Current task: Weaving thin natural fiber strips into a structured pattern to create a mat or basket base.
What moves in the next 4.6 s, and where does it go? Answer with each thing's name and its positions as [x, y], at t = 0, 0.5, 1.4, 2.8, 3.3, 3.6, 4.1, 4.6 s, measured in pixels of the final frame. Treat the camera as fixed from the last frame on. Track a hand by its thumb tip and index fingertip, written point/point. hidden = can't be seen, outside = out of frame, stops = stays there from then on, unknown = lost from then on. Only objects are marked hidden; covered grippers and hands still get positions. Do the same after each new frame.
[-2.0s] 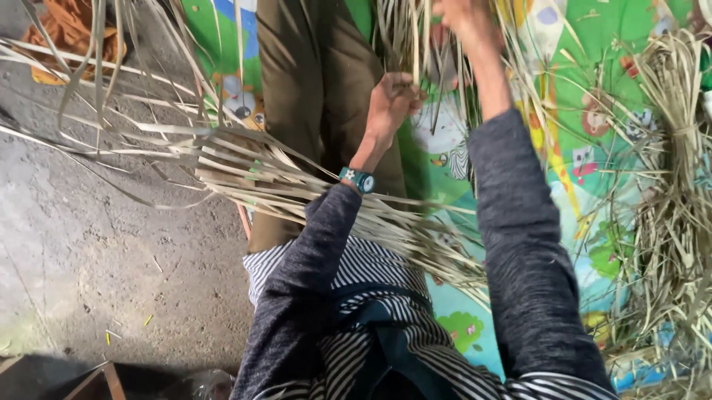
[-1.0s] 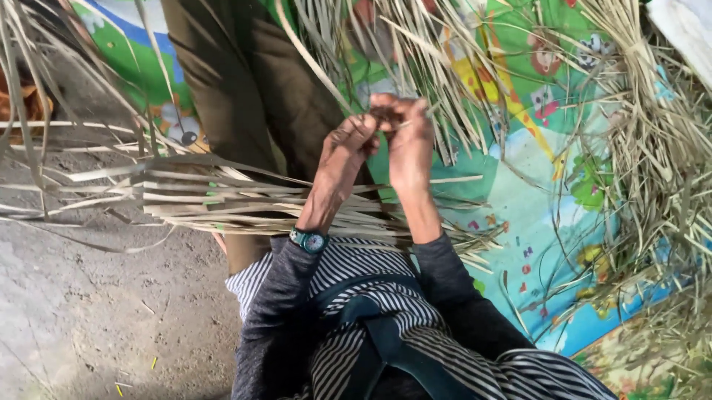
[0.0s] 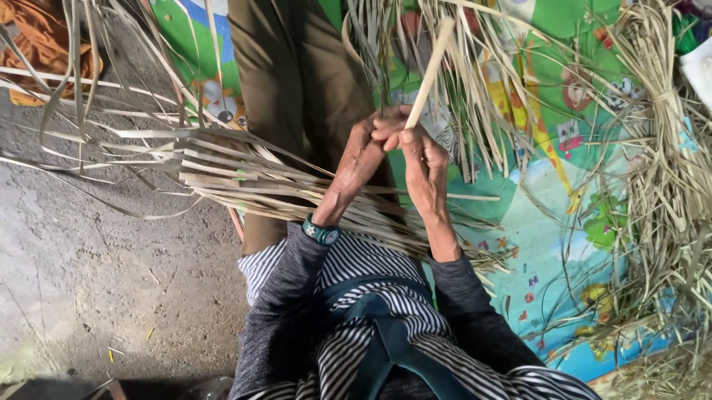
partly woven fiber strip bundle: [236, 169] [236, 169] [236, 169] [236, 169] [236, 169] [236, 169] [236, 169] [220, 171]
long pale fiber strip: [428, 78] [321, 149] [298, 165] [119, 170] [121, 175] [124, 173] [125, 186] [127, 164]
left hand: [393, 131]/[413, 119] [240, 78]/[261, 72] [14, 133]/[41, 120] [35, 203]/[6, 206] [123, 194]/[128, 181] [125, 192]/[124, 184] [129, 193]/[117, 193] [119, 201]/[132, 203]
right hand: [405, 127]/[386, 144] [396, 183]/[386, 186] [562, 176]/[542, 195] [134, 155]/[121, 161] [130, 162]/[125, 160] [131, 160]/[125, 158] [124, 180]/[114, 180] [137, 102]/[146, 111]

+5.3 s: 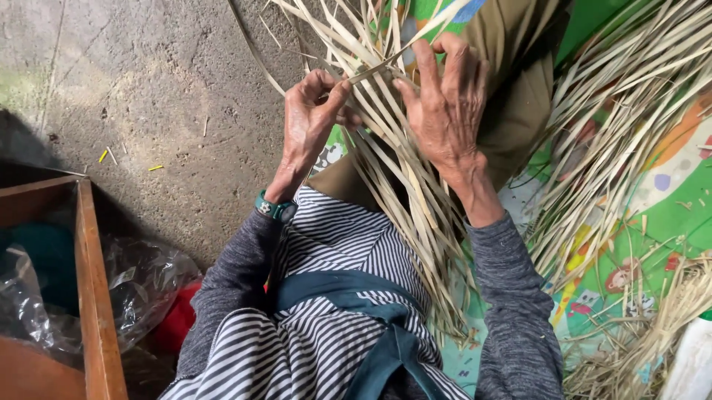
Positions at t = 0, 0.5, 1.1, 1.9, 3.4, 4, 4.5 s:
long pale fiber strip: [384, 63] [411, 47] [395, 50] hidden hidden hidden hidden
left hand: [348, 86]/[344, 93] [352, 87]/[350, 93] [348, 84]/[361, 81] [353, 83]/[363, 80] [380, 93]/[380, 79] [374, 97]/[384, 80] [381, 89]/[380, 78]
right hand: [400, 78]/[417, 37] [356, 92]/[334, 83] [371, 102]/[358, 92] [385, 75]/[367, 63] [377, 70]/[381, 68] [383, 122]/[382, 114] [382, 125]/[392, 97]

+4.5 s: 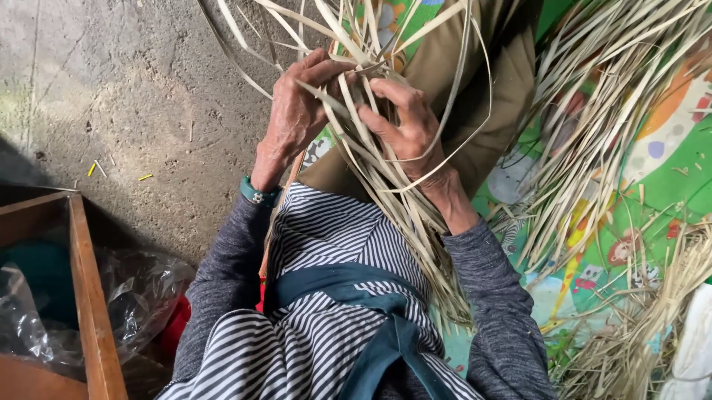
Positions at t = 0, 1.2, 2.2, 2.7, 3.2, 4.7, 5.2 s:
left hand: [355, 82]/[354, 70] [359, 89]/[355, 72] [361, 71]/[347, 81] [356, 65]/[346, 80] [369, 85]/[356, 85] unknown
right hand: [361, 118]/[366, 89] [356, 19]/outside [384, 45]/[383, 45] [361, 154]/[367, 146] [340, 163]/[344, 156] [469, 282]/[440, 266] [482, 326]/[466, 295]

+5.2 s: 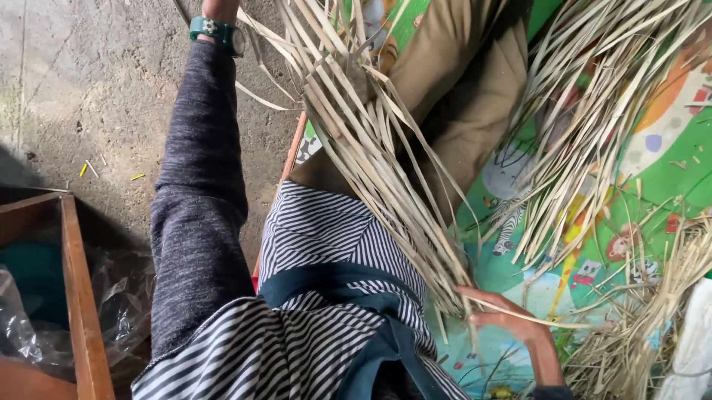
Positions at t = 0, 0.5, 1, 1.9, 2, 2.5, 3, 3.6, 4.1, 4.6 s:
partly woven fiber strip bundle: [356, 117] [352, 108] [351, 80] [372, 71] [369, 73] [351, 82] [380, 105] stops
long pale fiber strip: hidden hidden hidden hidden hidden hidden hidden [544, 213] [579, 213] [588, 205]
right hand: [472, 318]/[457, 287] [541, 268]/[559, 262] [358, 102]/[399, 70] [372, 150]/[403, 109] [371, 145]/[398, 109] [377, 190]/[414, 143] [547, 249]/[548, 244] [507, 236]/[510, 238] [555, 241]/[554, 239] [534, 218]/[538, 215]

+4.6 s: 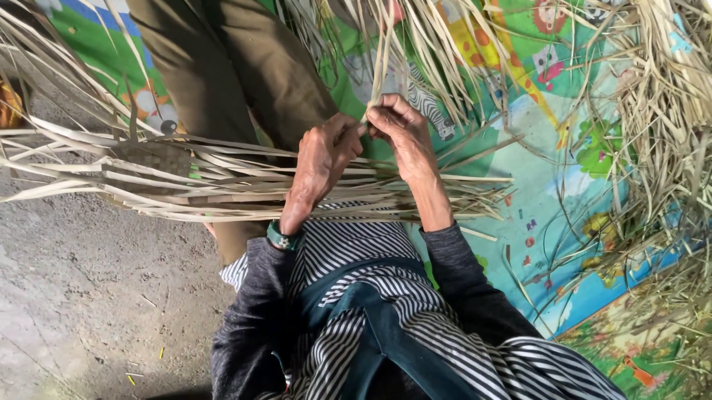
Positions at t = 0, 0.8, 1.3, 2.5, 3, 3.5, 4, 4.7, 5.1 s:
partly woven fiber strip bundle: [195, 172] [195, 172] [195, 172] [195, 172] [195, 172] [195, 172] [195, 172] [179, 178] [182, 167]
long pale fiber strip: [380, 61] [384, 123] [233, 108] [174, 229] [158, 224] [75, 207] [73, 187] [75, 186] [76, 164]
left hand: [363, 130]/[361, 134] [324, 151]/[335, 152] [194, 140]/[257, 116] outside outside [22, 243]/[11, 227] [77, 214]/[80, 205] [85, 202]/[89, 198] [83, 209]/[87, 215]
right hand: [370, 114]/[373, 105] [468, 66]/[459, 69] [372, 111]/[365, 106] [407, 190]/[410, 194] [389, 158]/[385, 165] [90, 166]/[79, 161] [75, 181]/[83, 174] [67, 172]/[72, 165] [124, 56]/[137, 58]

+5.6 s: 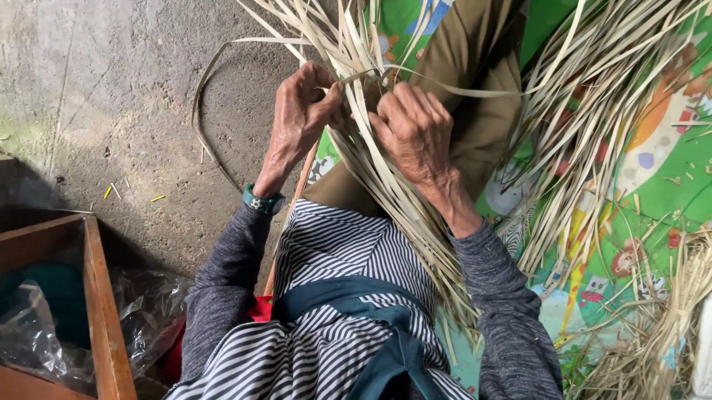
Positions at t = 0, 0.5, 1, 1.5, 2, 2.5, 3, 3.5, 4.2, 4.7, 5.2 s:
partly woven fiber strip bundle: [365, 122] [361, 118] [365, 115] [371, 111] [369, 113] [369, 108] [385, 116] [377, 119] [377, 126] [361, 121] [358, 114]
long pale fiber strip: [378, 69] [432, 70] [454, 84] [451, 56] [457, 90] [446, 79] [467, 84] [470, 117] [436, 163] [423, 168] [429, 165]
left hand: [343, 89]/[334, 95] [336, 98]/[339, 89] [349, 86]/[351, 84] [354, 94]/[352, 89] [351, 94]/[346, 90] [352, 89]/[352, 86] [346, 118]/[348, 105] [345, 96]/[343, 104] [344, 92]/[338, 105] [313, 70]/[316, 71] unknown
right hand: [373, 108]/[387, 113] [356, 75]/[329, 59] [356, 100]/[347, 93] [359, 61]/[350, 59] [350, 82]/[359, 84] [371, 117]/[357, 99] [323, 63]/[326, 57] [392, 113]/[386, 110] [340, 161]/[359, 103] [350, 154]/[344, 134] [366, 153]/[351, 142]

